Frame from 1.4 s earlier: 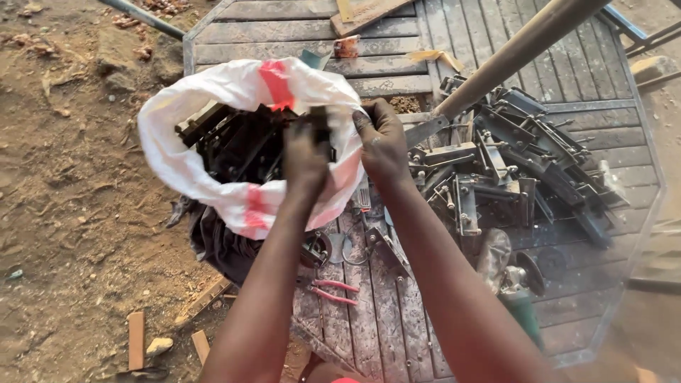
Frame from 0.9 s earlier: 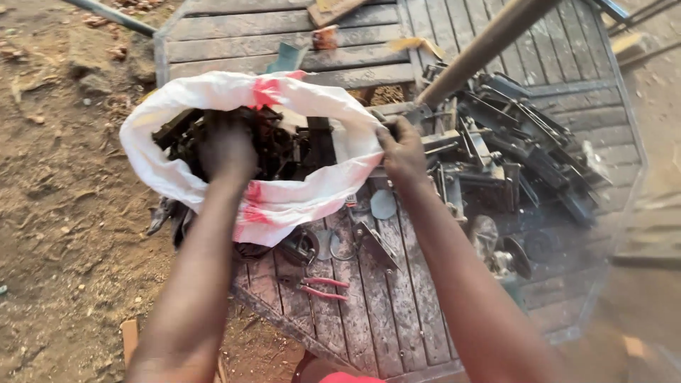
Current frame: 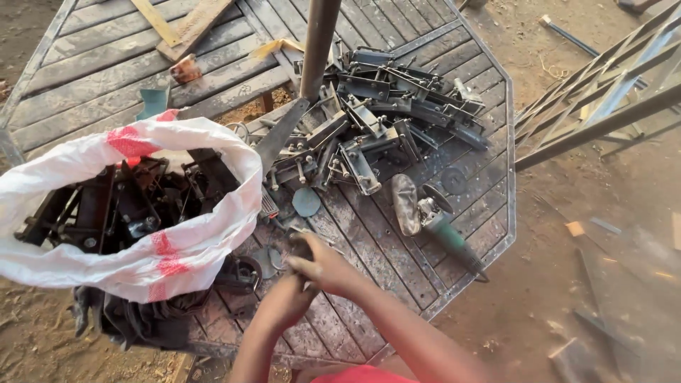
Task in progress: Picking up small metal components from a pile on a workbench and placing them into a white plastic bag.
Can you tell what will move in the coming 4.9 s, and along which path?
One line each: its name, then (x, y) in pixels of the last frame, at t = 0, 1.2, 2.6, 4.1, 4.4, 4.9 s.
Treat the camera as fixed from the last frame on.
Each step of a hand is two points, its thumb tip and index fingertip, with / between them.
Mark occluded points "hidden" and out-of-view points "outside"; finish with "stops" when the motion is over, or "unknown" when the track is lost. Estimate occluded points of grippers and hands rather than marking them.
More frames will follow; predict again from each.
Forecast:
green angle grinder: (447, 234) (447, 234) (471, 224) (455, 235) stops
steel bracket with bolts: (301, 253) (300, 281) (399, 312) (412, 306) (416, 301) (413, 288)
left hand: (322, 280)/(318, 277) (293, 288)/(292, 284) (407, 300)/(417, 299) (404, 292)/(423, 289) (414, 288)/(430, 281) (428, 289)/(432, 288)
right hand: (290, 257)/(296, 234) (375, 309)/(374, 302) (470, 232)/(475, 224) (443, 296)/(436, 293) (450, 285)/(440, 285) (442, 318)/(430, 281)

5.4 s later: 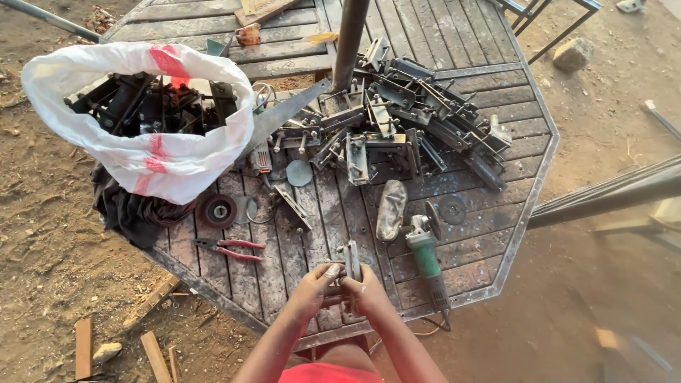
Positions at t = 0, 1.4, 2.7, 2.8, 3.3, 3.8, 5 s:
white woven sack with red stripes: (140, 120) (155, 119) (155, 133) (156, 134) (156, 126) (169, 128) (141, 128)
steel bracket with bolts: (343, 277) (330, 198) (192, 118) (192, 118) (192, 118) (192, 118) hidden
steel bracket with bolts: hidden (331, 163) (331, 163) (331, 163) (332, 162) (313, 189) (151, 164)
left hand: (337, 265)/(347, 266) (173, 144)/(177, 177) (181, 190)/(173, 190) (180, 193)/(171, 192) (154, 151)/(161, 173) (103, 156)/(106, 153) (94, 145)/(93, 140)
right hand: (343, 279)/(343, 269) (337, 199)/(328, 206) (289, 221)/(292, 213) (301, 214)/(297, 207) (336, 182)/(349, 157) (304, 191)/(326, 186) (318, 137)/(317, 127)

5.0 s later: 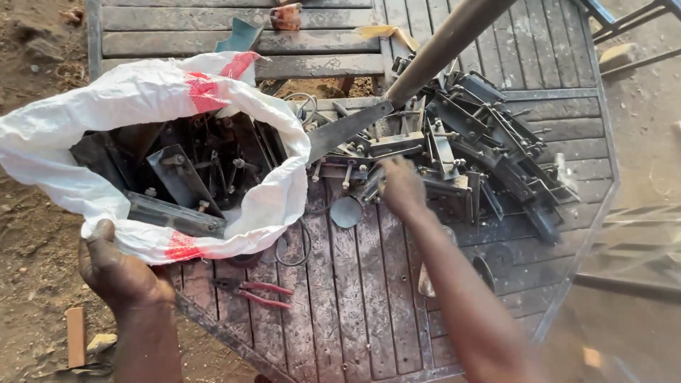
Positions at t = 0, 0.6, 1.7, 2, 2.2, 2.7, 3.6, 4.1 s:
white woven sack with red stripes: (160, 160) (160, 158) (167, 163) (167, 164) (164, 164) (168, 169) (174, 173) (168, 166)
pale steel bracket with bolts: (397, 145) (409, 131) stops
steel bracket with bolts: (371, 187) (371, 187) (336, 231) (344, 238) (372, 225) (366, 238) (174, 187) (174, 187)
steel bracket with long bolts: (340, 169) (340, 169) (340, 169) (340, 169) (340, 169) (340, 169) (340, 169) (324, 182)
left hand: (110, 227)/(105, 210) (125, 222)/(115, 211) (126, 230)/(107, 218) (126, 232)/(106, 219) (126, 231)/(108, 218) (119, 237)/(112, 225) (109, 256)/(109, 239) (129, 234)/(124, 218)
right hand: (377, 185)/(376, 170) (387, 163)/(403, 145) (314, 264)/(343, 231) (328, 254)/(350, 236) (362, 223)/(386, 221) (356, 231)/(362, 233) (331, 173)/(346, 157) (330, 187)/(357, 148)

